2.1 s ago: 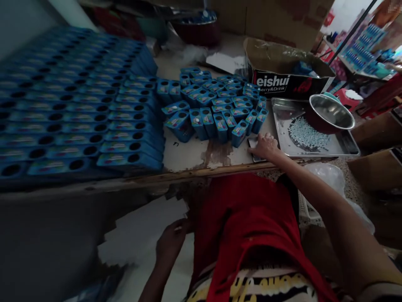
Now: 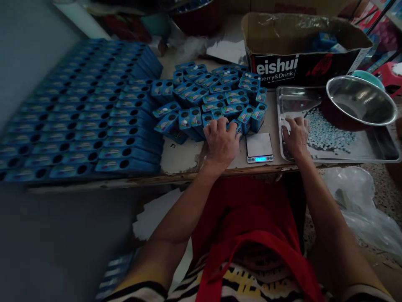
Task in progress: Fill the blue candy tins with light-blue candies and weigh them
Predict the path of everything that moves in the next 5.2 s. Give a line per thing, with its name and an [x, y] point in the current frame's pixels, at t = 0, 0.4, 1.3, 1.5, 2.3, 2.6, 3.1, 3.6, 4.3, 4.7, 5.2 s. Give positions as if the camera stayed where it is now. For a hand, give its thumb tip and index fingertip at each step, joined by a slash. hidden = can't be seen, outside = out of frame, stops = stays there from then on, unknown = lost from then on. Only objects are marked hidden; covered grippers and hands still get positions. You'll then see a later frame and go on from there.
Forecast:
blue candy tin: [234, 129] [231, 128] [243, 123] [259, 133] [263, 138] [263, 138] [263, 138] [263, 138] [262, 138] [292, 117] [291, 124]
left hand: [238, 135]/[235, 130] [230, 128]/[226, 128] [245, 123]/[242, 121] [260, 132]/[260, 131] [257, 121]/[263, 118] [261, 120]/[266, 114] [242, 126]/[247, 116] [246, 142]/[247, 123] [263, 145]/[258, 131] [290, 123]/[301, 124] [285, 123]/[291, 120]
right hand: [285, 127]/[285, 120] [285, 127]/[283, 123] [290, 134]/[294, 123] [290, 133]/[292, 125] [291, 132]/[293, 122] [309, 131]/[316, 123] [312, 127]/[316, 124] [308, 136]/[312, 134] [297, 139]/[294, 135] [303, 124]/[296, 128] [305, 128]/[300, 128]

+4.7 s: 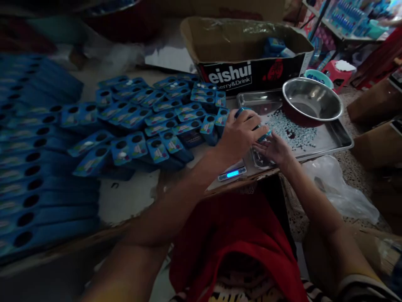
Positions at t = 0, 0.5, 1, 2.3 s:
blue candy tin: [254, 126] [256, 133] [223, 150] [225, 151]
left hand: [254, 132]/[265, 131] [250, 132]/[256, 127] [233, 156]/[220, 145] [213, 150]/[198, 139]
right hand: [269, 128]/[263, 133] [272, 132]/[267, 133] [270, 136]/[267, 134] [269, 139]/[267, 136]

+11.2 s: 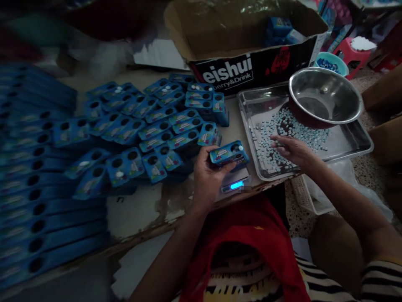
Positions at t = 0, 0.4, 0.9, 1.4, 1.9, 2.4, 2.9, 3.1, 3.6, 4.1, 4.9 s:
blue candy tin: [228, 156] [224, 165] [225, 164] [225, 164] [226, 164] [227, 162] [244, 154] [235, 153] [227, 164] stops
left hand: [237, 161]/[222, 150] [223, 175]/[208, 159] [180, 188]/[178, 184] [217, 161]/[213, 155] [228, 178]/[217, 155] [228, 168]/[217, 157] [238, 156]/[240, 148] [237, 158]/[227, 149] [230, 170]/[217, 160] [203, 183]/[188, 170] [203, 181]/[187, 165]
right hand: [273, 140]/[272, 138] [261, 139]/[262, 134] [260, 141]/[258, 137] [272, 144]/[273, 142] [254, 151]/[250, 145] [252, 147]/[252, 144] [258, 143]/[256, 148] [255, 156]/[253, 151] [230, 162]/[241, 157] [258, 146]/[262, 140] [264, 151]/[267, 148]

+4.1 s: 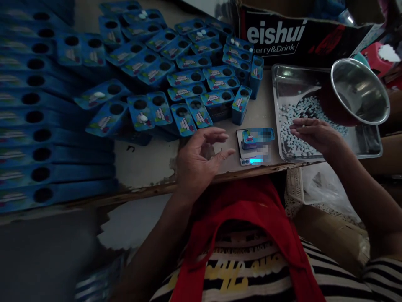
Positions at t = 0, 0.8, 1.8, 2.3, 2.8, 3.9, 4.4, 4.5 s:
blue candy tin: [258, 138] [258, 138] [263, 136] outside hidden hidden hidden hidden
blue candy tin: [200, 114] [200, 114] [200, 114] [200, 114] [200, 114] [237, 130] [257, 138] [256, 137]
left hand: [235, 149]/[223, 133] [238, 147]/[229, 125] [267, 143]/[269, 131] outside outside [236, 136]/[238, 133] [250, 142]/[257, 127] [240, 139]/[244, 126]
right hand: [291, 127]/[293, 122] [299, 132]/[297, 132] [292, 127]/[299, 111] unknown

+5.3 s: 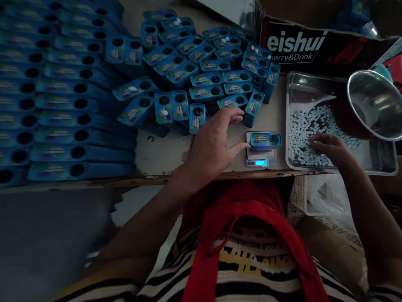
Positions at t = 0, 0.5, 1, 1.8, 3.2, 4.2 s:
blue candy tin: [264, 141] [264, 139] [262, 139] [305, 128] [265, 144] [269, 145]
left hand: [249, 144]/[244, 116] [263, 148]/[259, 131] [262, 148]/[258, 133] [294, 130]/[296, 122] [220, 157]/[216, 138] [272, 152]/[276, 138]
right hand: [307, 145]/[309, 142] [306, 140]/[306, 137] [297, 147]/[300, 141] [312, 135]/[310, 136] [287, 129]/[289, 131] [293, 122]/[292, 113]

